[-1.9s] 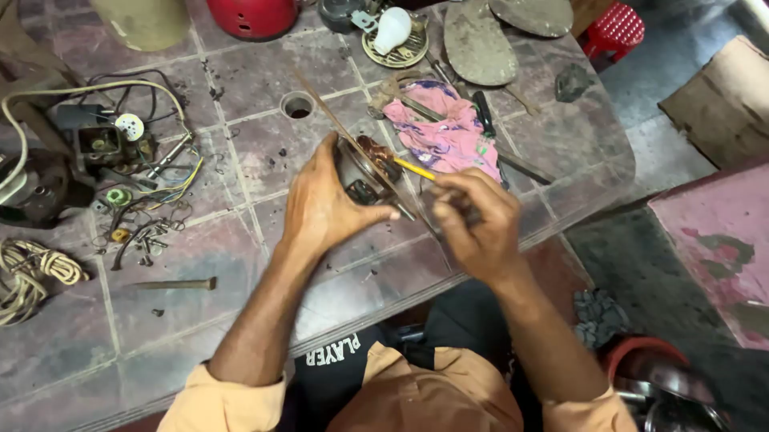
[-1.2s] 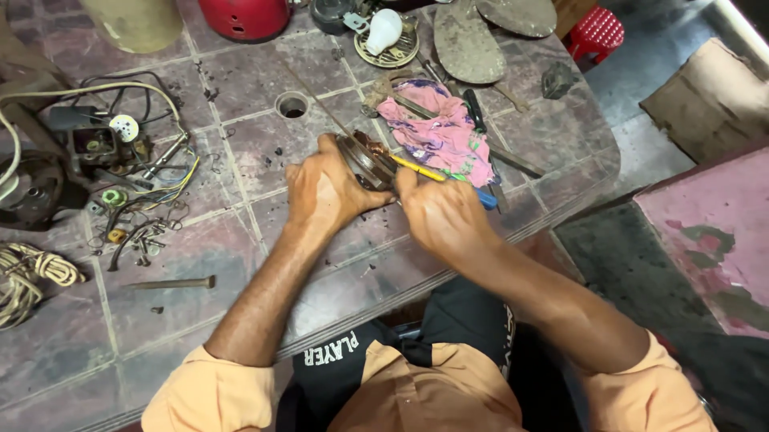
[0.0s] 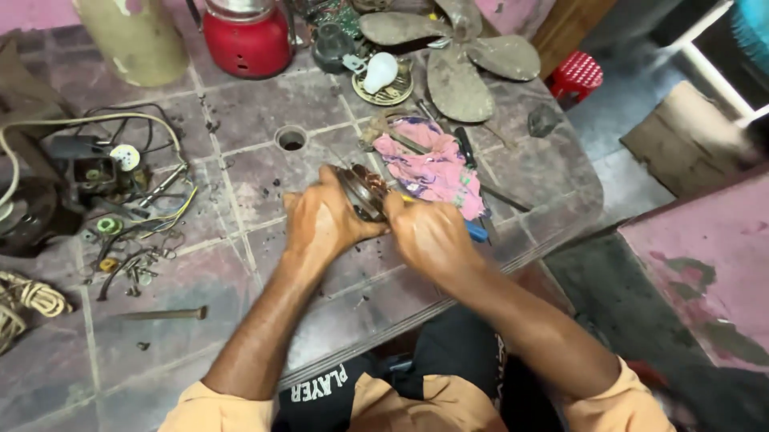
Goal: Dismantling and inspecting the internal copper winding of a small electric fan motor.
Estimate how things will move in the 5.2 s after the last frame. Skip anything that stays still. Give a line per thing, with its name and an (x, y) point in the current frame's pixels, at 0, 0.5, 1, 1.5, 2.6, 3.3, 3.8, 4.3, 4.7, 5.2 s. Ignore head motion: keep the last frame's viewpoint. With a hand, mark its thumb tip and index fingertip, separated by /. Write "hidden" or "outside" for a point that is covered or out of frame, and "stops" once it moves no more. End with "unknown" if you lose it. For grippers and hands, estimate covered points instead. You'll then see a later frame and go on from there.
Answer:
rusty hacksaw blade: (348, 172) (345, 168) (369, 171) (399, 208) (406, 219) (401, 213) (412, 224) (410, 222) (373, 196) (375, 209)
right hand: (400, 215)/(395, 204) (392, 214)/(393, 211) (427, 222)/(426, 217) (455, 256)/(453, 246) (489, 280)/(484, 273) (460, 259)/(451, 239) (491, 280)/(486, 263) (501, 291)/(490, 260) (426, 238)/(429, 234) (445, 249)/(444, 236)

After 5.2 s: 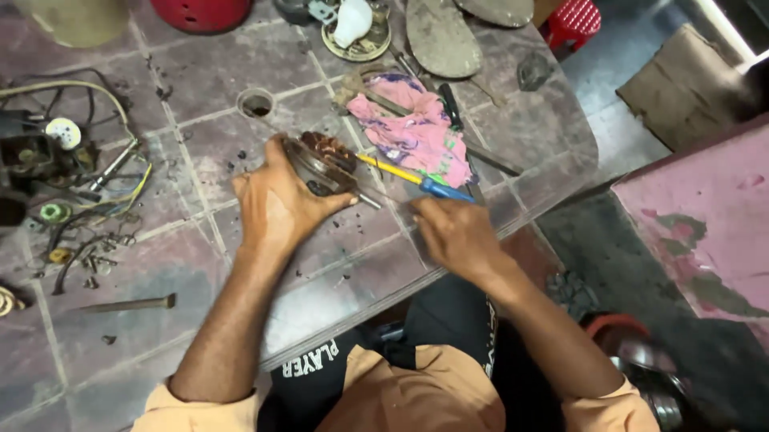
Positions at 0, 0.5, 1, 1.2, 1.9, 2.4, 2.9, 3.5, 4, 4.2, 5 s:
fan motor with copper winding: (322, 163) (330, 169) (328, 165) (329, 166) (329, 167) (329, 166) (327, 167) (327, 166) (328, 161) (327, 160) (336, 173)
rusty hacksaw blade: (342, 180) (339, 162) (332, 156) (335, 157) (337, 158) (334, 159) (335, 160) (337, 166) (342, 163) (363, 179) (303, 130)
left hand: (353, 200)/(285, 141) (354, 205)/(283, 137) (355, 203)/(282, 134) (355, 205)/(281, 135) (355, 205)/(283, 135) (355, 205)/(283, 134) (353, 204)/(281, 135) (351, 202)/(278, 131) (354, 196)/(290, 156) (354, 198)/(289, 158) (360, 209)/(308, 162)
right hand: (419, 219)/(417, 206) (499, 156)/(400, 139) (459, 147)/(396, 135) (457, 153)/(396, 139) (430, 172)/(407, 147) (449, 153)/(403, 150) (457, 159)/(408, 150) (407, 223)/(406, 171) (415, 217)/(427, 221) (438, 236)/(443, 222) (374, 196)/(381, 188)

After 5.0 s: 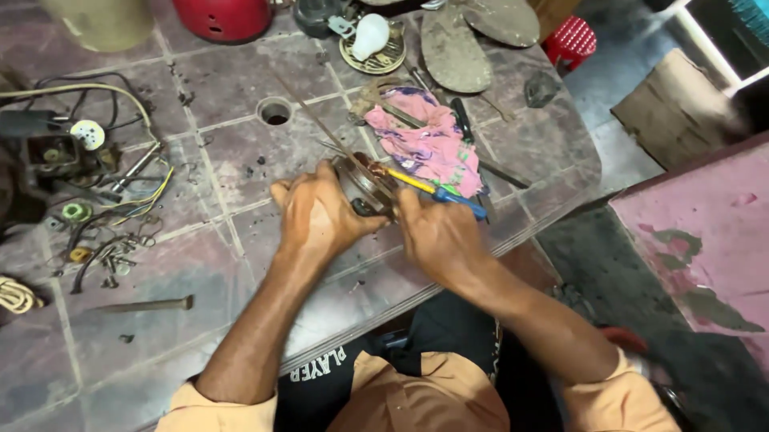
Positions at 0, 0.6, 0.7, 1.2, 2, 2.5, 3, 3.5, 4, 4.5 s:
rusty hacksaw blade: (339, 144) (446, 109) (429, 109) (381, 106) (418, 119) (421, 128) stops
yellow screwdriver with blue handle: (411, 181) (411, 181) (411, 181) (411, 181) (411, 181) (422, 181) (450, 242) (468, 271) (488, 256) (485, 220)
left hand: (387, 222)/(339, 174) (378, 225)/(336, 168) (378, 228)/(326, 146) (384, 232)/(335, 146) (384, 228)/(337, 150) (383, 229)/(339, 134) (390, 216)/(338, 161) (391, 221)/(338, 151) (389, 216)/(344, 163) (379, 210)/(339, 165)
right hand: (403, 211)/(410, 204) (431, 191)/(427, 184) (411, 190)/(415, 172) (385, 188)/(386, 161) (459, 158)/(467, 133) (454, 215)/(458, 195) (481, 289)/(492, 264) (497, 319)/(505, 297) (527, 311)/(528, 278) (520, 259)/(507, 229)

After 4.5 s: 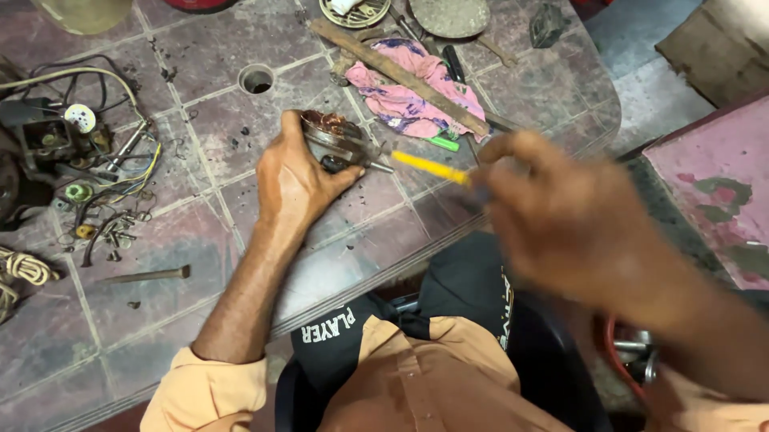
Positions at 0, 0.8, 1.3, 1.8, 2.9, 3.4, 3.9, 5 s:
yellow screwdriver with blue handle: (433, 168) (450, 153) (421, 197) (450, 116) (440, 161) (454, 91) (450, 132) (497, 203)
left hand: (359, 169)/(309, 124) (362, 162)/(300, 116) (377, 150)/(309, 98) (363, 153)/(322, 110) (369, 148)/(316, 108) (367, 155)/(324, 116) (366, 157)/(317, 112) (380, 183)/(316, 113)
right hand: (498, 210)/(482, 178) (503, 177)/(519, 155) (474, 300)/(468, 281) (605, 43)/(565, 110) (560, 186)/(524, 203) outside/(564, 50) (588, 142)/(561, 160) (731, 274)/(657, 271)

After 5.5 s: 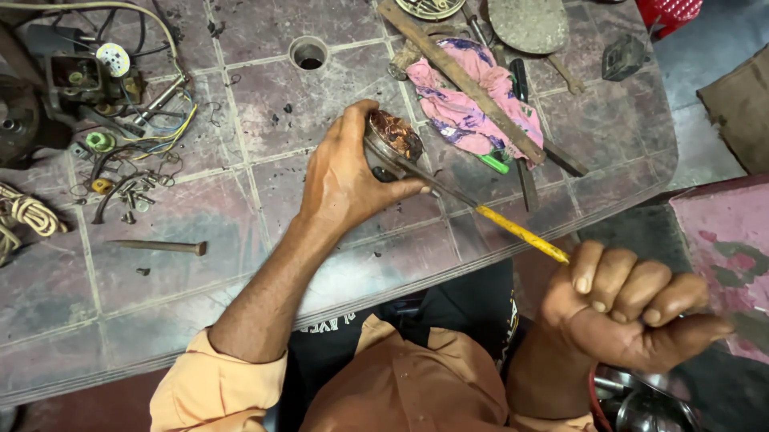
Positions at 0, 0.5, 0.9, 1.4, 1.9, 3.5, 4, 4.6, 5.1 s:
fan motor with copper winding: (392, 144) (393, 145) (393, 147) (390, 146) (396, 149) (407, 147) (411, 147) (431, 151) (401, 176)
yellow screwdriver with blue handle: (525, 235) (525, 227) (485, 259) (546, 230) (544, 213) (369, 104) outside (331, 145) (293, 50)
left hand: (423, 189)/(373, 102) (424, 190)/(374, 105) (421, 182)/(375, 104) (421, 177)/(371, 103) (423, 186)/(354, 92) (435, 179)/(385, 124) (434, 181)/(384, 127) (435, 187)/(393, 140) (405, 216)/(391, 137)
right hand: (729, 333)/(655, 315) (730, 321)/(653, 302) (626, 411)/(560, 362) outside/(668, 331) outside/(685, 310) (115, 6)/(153, 10) (101, 41)/(153, 39) (142, 186)/(188, 163) (220, 54)/(260, 58)

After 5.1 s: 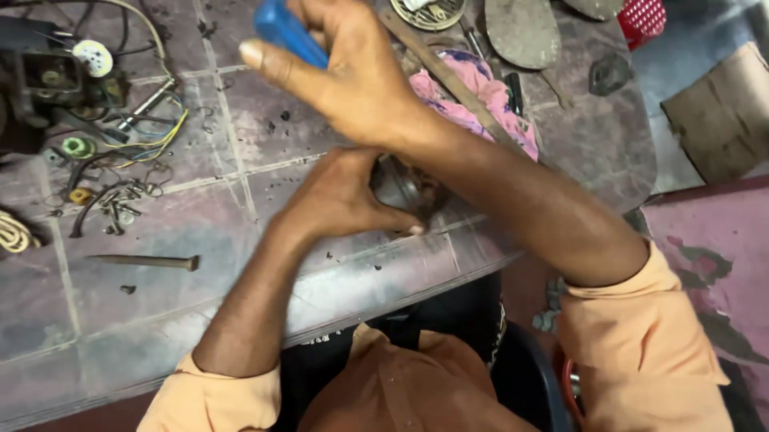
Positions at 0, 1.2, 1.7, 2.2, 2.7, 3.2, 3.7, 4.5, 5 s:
fan motor with copper winding: (408, 188) (369, 168) (369, 166) (361, 162) (362, 166) (359, 174) (363, 187) (356, 187) (337, 167)
yellow screwdriver with blue handle: (315, 60) (339, 74) (380, 75) (449, 75) (486, 132) (493, 165) (500, 203) (484, 213) (586, 80)
left hand: (413, 230)/(398, 148) (382, 189)/(369, 139) (380, 186)/(365, 135) (371, 183)/(365, 129) (372, 188)/(366, 133) (367, 196)/(371, 138) (370, 207)/(382, 148) (364, 210)/(375, 153) (351, 186)/(349, 128)
right hand: (241, 60)/(278, 65) outside unknown

